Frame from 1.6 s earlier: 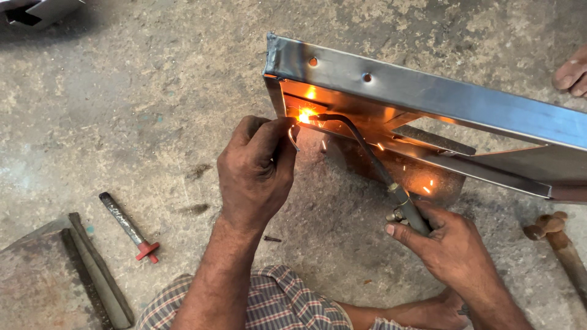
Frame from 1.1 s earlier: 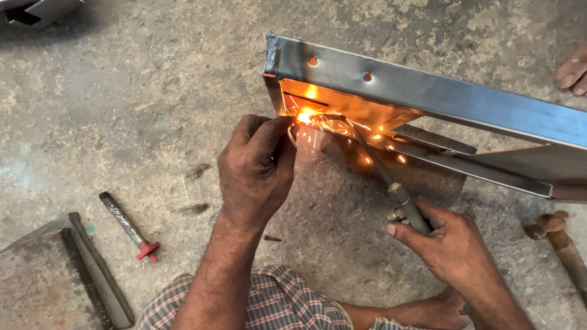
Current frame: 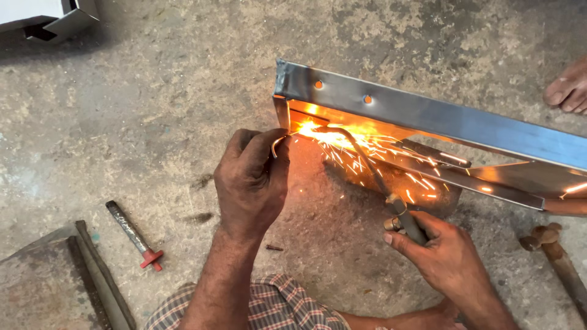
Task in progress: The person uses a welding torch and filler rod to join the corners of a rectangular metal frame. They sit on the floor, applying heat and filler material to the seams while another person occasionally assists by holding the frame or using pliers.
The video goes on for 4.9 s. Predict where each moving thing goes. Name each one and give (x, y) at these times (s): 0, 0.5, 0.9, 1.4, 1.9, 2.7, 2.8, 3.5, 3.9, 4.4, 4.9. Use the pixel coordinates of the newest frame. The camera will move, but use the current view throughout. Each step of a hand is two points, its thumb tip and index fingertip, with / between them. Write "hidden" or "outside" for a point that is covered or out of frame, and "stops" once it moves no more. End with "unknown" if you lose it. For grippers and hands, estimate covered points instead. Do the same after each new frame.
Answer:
thin filler rod: (276, 141) (271, 141) (271, 140) (271, 144) (273, 144) (272, 145) (272, 146) (269, 144) (265, 144) stops
right hand: (386, 237)/(402, 224) (389, 238)/(408, 224) (388, 235)/(407, 225) (390, 242)/(405, 234) (388, 241)/(401, 229) (390, 242)/(404, 229) (389, 241)/(405, 230) (391, 242)/(404, 233) (393, 246)/(406, 234) (393, 244)/(404, 232) (391, 242)/(403, 233)

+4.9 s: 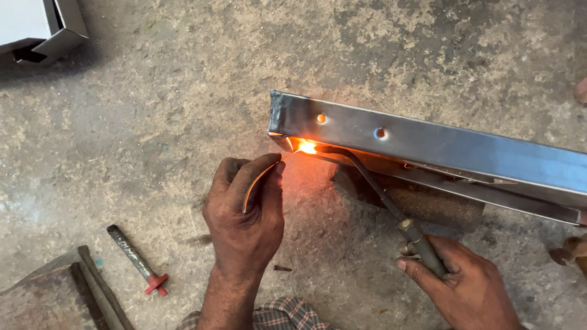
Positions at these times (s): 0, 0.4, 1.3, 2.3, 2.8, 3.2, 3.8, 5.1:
thin filler rod: (260, 177) (258, 177) (256, 177) (267, 175) (269, 175) (276, 174) stops

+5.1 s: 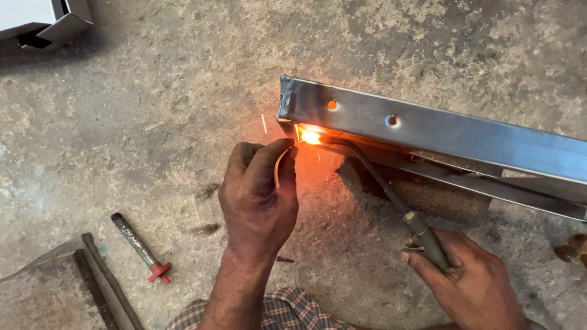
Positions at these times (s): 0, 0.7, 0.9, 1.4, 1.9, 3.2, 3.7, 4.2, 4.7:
gas welding torch: (409, 216) (405, 213) (405, 213) (407, 213) (408, 212) (412, 209) (410, 206) stops
thin filler rod: (280, 158) (278, 156) (276, 158) (276, 158) (276, 158) (238, 179) (224, 192) (218, 191) (217, 192)
left hand: (293, 153)/(289, 142) (290, 155)/(287, 142) (290, 152)/(286, 141) (290, 153)/(288, 144) (290, 151)/(288, 143) (262, 168)/(254, 160) (250, 169)/(250, 157) (246, 170)/(248, 158) (243, 168)/(243, 156)
right hand: (410, 260)/(418, 249) (401, 255)/(418, 250) (401, 254)/(415, 247) (402, 255)/(419, 248) (404, 254)/(424, 244) (407, 249)/(420, 241) (402, 245)/(416, 237) stops

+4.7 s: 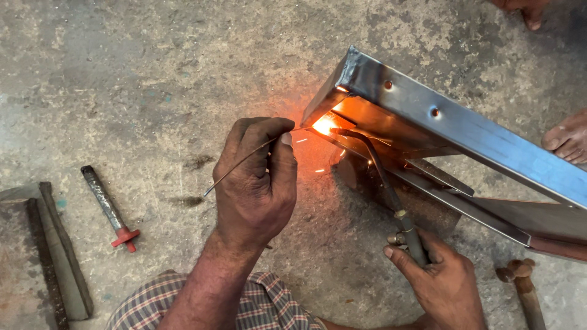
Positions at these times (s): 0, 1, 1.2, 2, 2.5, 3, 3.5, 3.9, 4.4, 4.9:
thin filler rod: (250, 154) (250, 155) (252, 156) (251, 156) (251, 157) (251, 159) (252, 158) (256, 157) (274, 186) (322, 198)
left hand: (284, 137)/(288, 124) (282, 140)/(286, 127) (283, 140)/(287, 128) (283, 139)/(287, 126) (282, 139)/(288, 128) (284, 139)/(286, 128) (284, 141)/(288, 128) (285, 141)/(289, 129) (308, 152)/(311, 138) (348, 174)/(368, 155)
right hand: (387, 250)/(398, 246) (392, 253)/(402, 249) (388, 247)/(399, 245) (388, 248)/(401, 244) (388, 246)/(398, 242) (390, 246)/(401, 242) (388, 244)/(400, 241) (390, 245)/(402, 241) (398, 253)/(416, 240) (393, 255)/(403, 245)

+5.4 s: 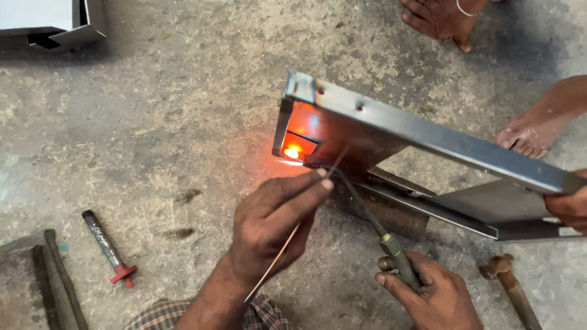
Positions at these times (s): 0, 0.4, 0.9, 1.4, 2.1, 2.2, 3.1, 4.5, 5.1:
gas welding torch: (386, 238) (395, 232) (423, 220) (433, 200) (411, 199) (410, 199) (427, 196) (415, 206) (412, 206)
thin filler rod: (295, 229) (232, 201) (232, 152) (232, 116) (225, 115) (225, 114) (215, 115) stops
left hand: (321, 196)/(332, 181) (275, 168)/(278, 154) (229, 146)/(237, 136) (243, 117)/(251, 115) (244, 120)/(256, 121) (243, 120)/(255, 121) (232, 118)/(244, 114) (238, 126)/(249, 123) (238, 126)/(251, 124)
right hand: (380, 276)/(391, 266) (389, 273)/(399, 261) (428, 276)/(435, 240) (420, 250)/(442, 219) (401, 248)/(415, 216) (398, 246)/(415, 216) (412, 244)/(430, 215) (399, 249)/(421, 229) (398, 251)/(417, 227)

